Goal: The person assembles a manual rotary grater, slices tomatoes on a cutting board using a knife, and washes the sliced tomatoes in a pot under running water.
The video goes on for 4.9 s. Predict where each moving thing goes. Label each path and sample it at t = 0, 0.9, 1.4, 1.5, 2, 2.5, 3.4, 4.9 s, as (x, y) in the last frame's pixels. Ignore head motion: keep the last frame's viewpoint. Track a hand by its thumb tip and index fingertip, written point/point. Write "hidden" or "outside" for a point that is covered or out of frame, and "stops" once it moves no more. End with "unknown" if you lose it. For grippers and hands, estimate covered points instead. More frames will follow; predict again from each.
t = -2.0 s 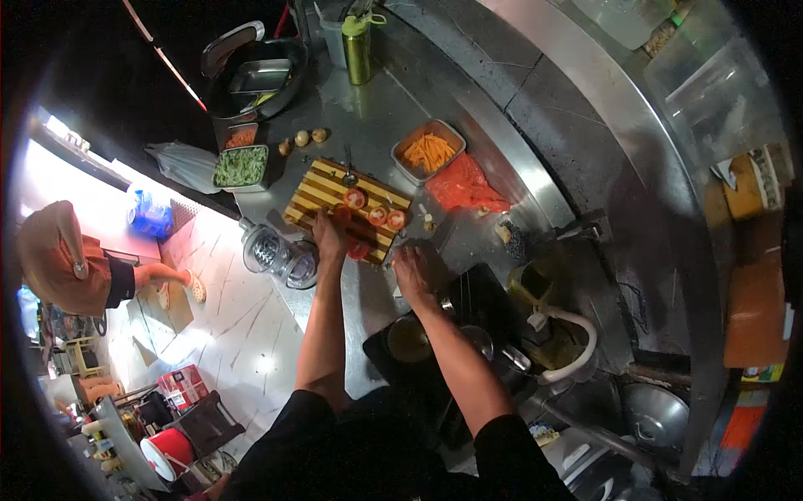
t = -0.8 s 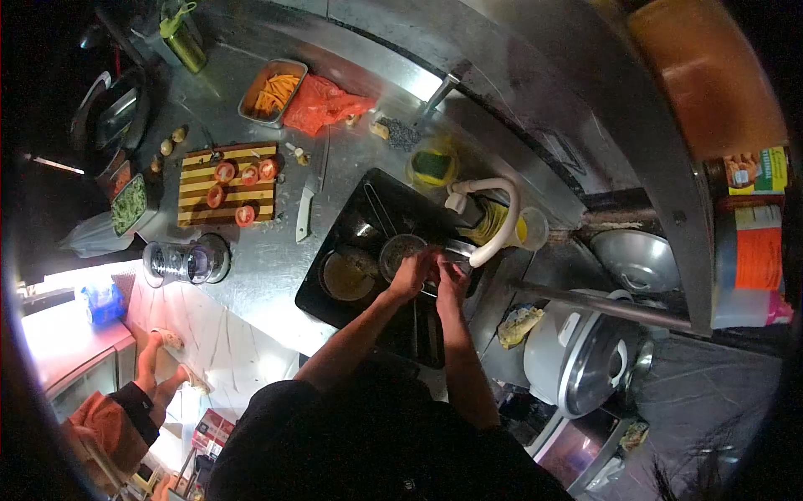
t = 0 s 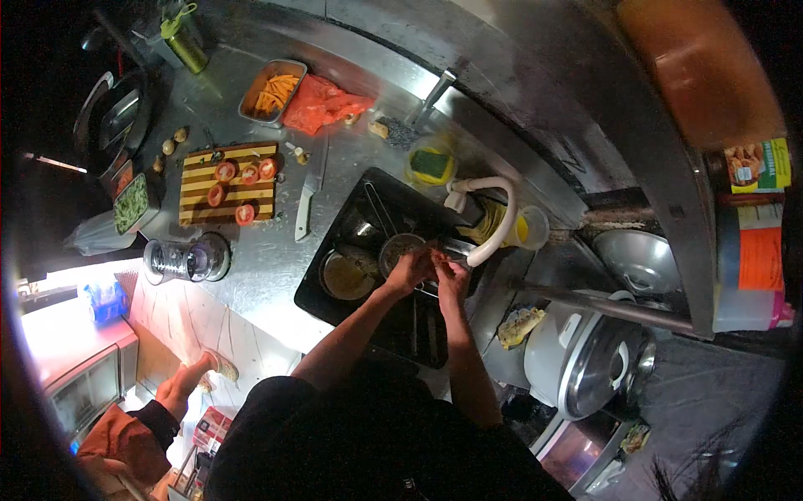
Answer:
tomato half: (437, 259) (431, 286) (314, 224) (279, 212) (228, 230) stops
tomato half: (245, 214) (246, 215) (273, 258) (283, 273) (385, 272) (434, 270) (434, 263) (243, 210)
left hand: (432, 264)/(433, 242) (250, 210)/(230, 203) (276, 252)/(271, 256) (280, 266)/(281, 264) (379, 264)/(386, 254) (437, 262)/(439, 262) (433, 263)/(437, 253) (249, 208)/(249, 202)
right hand: (437, 258)/(436, 257) (421, 272)/(418, 286) (297, 233)/(299, 229) (263, 217)/(266, 215) (395, 265)/(398, 254) (439, 265)/(433, 264) (440, 257)/(438, 258) (442, 239)/(439, 256)

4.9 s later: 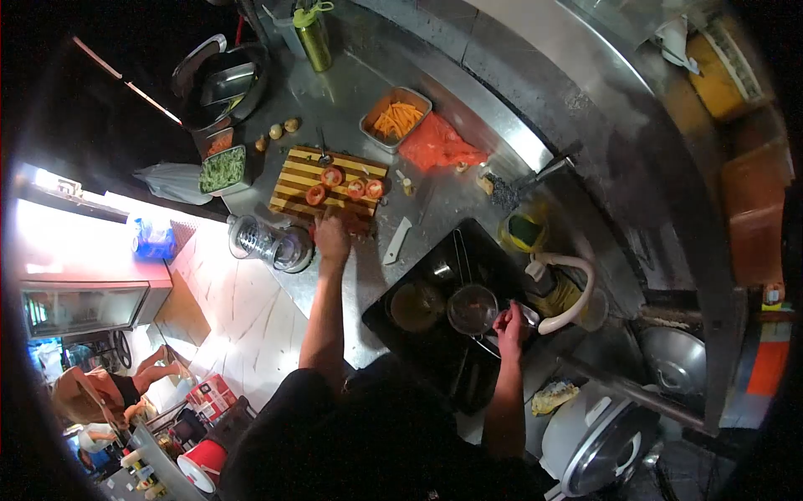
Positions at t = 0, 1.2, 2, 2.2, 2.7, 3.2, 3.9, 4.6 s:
tomato half: (356, 188) (490, 316) (506, 321) (509, 317) (509, 319) (484, 305) (352, 200) (352, 206)
tomato half: (374, 189) (374, 189) (374, 189) (374, 189) (374, 189) (374, 189) (374, 189) (483, 303)
left hand: (349, 219)/(349, 213) (493, 310)/(499, 307) (503, 318)/(507, 313) (504, 317)/(508, 314) (510, 320)/(518, 318) (489, 300)/(490, 295) (368, 201)/(359, 182) (493, 310)/(499, 294)
right hand: (516, 301)/(509, 315) (500, 315)/(497, 309) (509, 320)/(506, 318) (509, 317)/(509, 315) (514, 320)/(514, 313) (520, 307)/(506, 307) (517, 297)/(508, 310) (487, 308)/(491, 296)

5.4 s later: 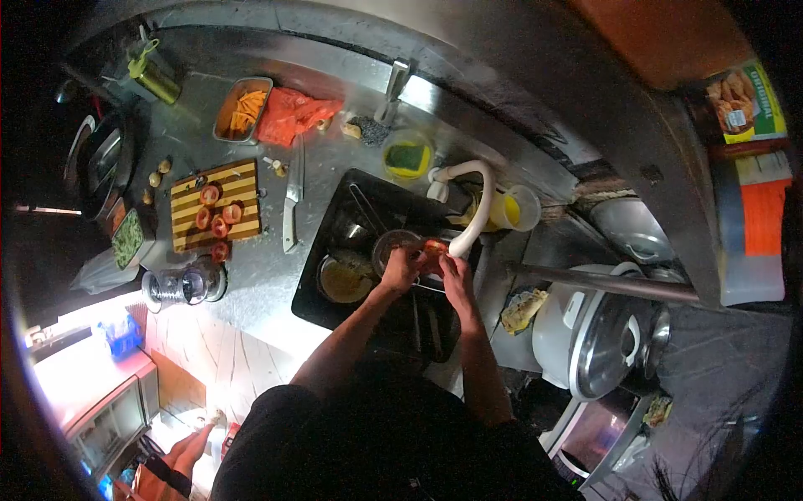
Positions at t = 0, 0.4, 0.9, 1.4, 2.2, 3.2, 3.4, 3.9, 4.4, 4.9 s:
tomato half: (433, 253) (431, 252) (429, 245) (428, 241) (423, 258) (243, 211) (241, 198) stops
tomato half: (210, 194) (210, 194) (210, 194) (210, 194) (210, 194) (210, 194) (210, 194) (211, 197) (412, 253) (428, 255)
left hand: (429, 253)/(431, 245) (426, 248)/(429, 246) (429, 253)/(432, 245) (423, 252)/(425, 242) (422, 267)/(428, 246) (247, 215)/(235, 206) (240, 204)/(229, 189) (215, 197)/(209, 197) (411, 243)/(416, 233) (421, 259)/(427, 239)
right hand: (438, 257)/(438, 256) (435, 253)/(436, 253) (436, 250)/(433, 248) (429, 244)/(429, 241) (425, 248)/(430, 239) (405, 242)/(407, 255) (399, 238)/(394, 241) (421, 236)/(417, 229) (423, 249)/(418, 242) (431, 260)/(427, 255)

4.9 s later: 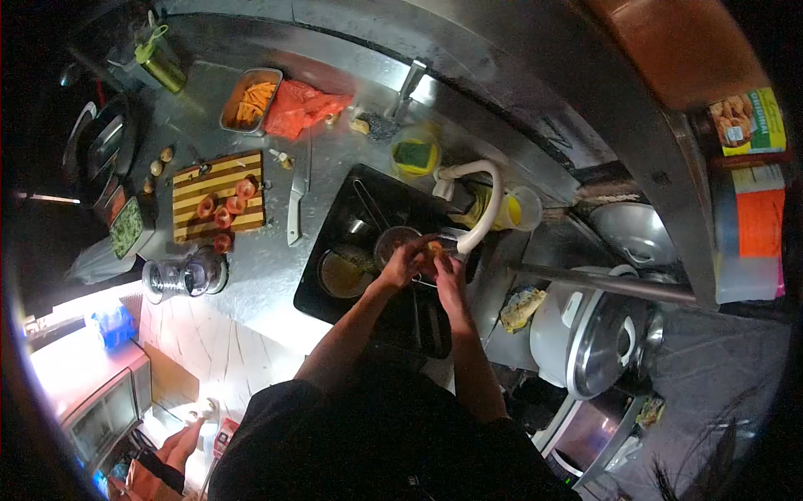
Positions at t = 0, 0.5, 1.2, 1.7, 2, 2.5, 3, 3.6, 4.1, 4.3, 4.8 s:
tomato half: (433, 252) (426, 254) (430, 246) (438, 247) (424, 249) (402, 252) (392, 271) (414, 317) (438, 327) (416, 341) (370, 325)
left hand: (427, 255)/(433, 236) (425, 251)/(430, 242) (424, 242)/(432, 231) (425, 257)/(434, 232) (411, 253)/(424, 241) (412, 247)/(417, 245) (400, 297)/(414, 276) (379, 356)/(360, 327) (263, 405)/(266, 393) (235, 392)/(238, 380) (176, 383)/(179, 375)
right hand: (436, 256)/(431, 252) (433, 253)/(429, 251) (431, 260)/(428, 250) (436, 252)/(440, 242) (434, 252)/(428, 253) (435, 187)/(448, 180) (413, 264)/(403, 262) (409, 321)/(409, 311) (427, 327)/(433, 322) (410, 324)/(412, 332) (373, 302)/(373, 307)

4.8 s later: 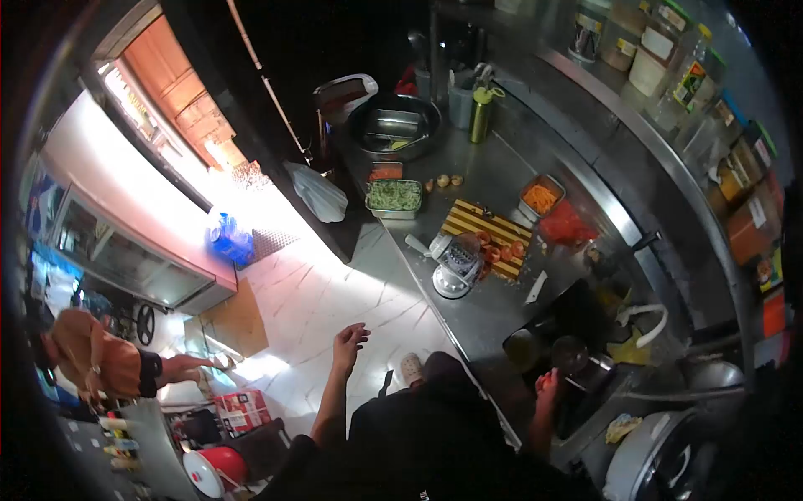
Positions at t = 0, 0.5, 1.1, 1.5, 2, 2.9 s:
tomato half: (543, 385) (549, 343) (536, 350) (527, 365) (512, 388) (519, 302)
small metal tray of diced tomato: (386, 172) (386, 172) (375, 174) (346, 175) (357, 204) (487, 335)
left hand: (360, 328)/(365, 325) (355, 189)/(355, 190) (362, 184)/(355, 187) (329, 182)/(326, 183) (331, 203)/(330, 216) (461, 335)/(455, 342)
right hand: (558, 368)/(553, 373) (559, 327)/(555, 332) (543, 335)/(539, 345) (531, 367)/(533, 372) (525, 379)/(523, 381) (528, 305)/(530, 301)

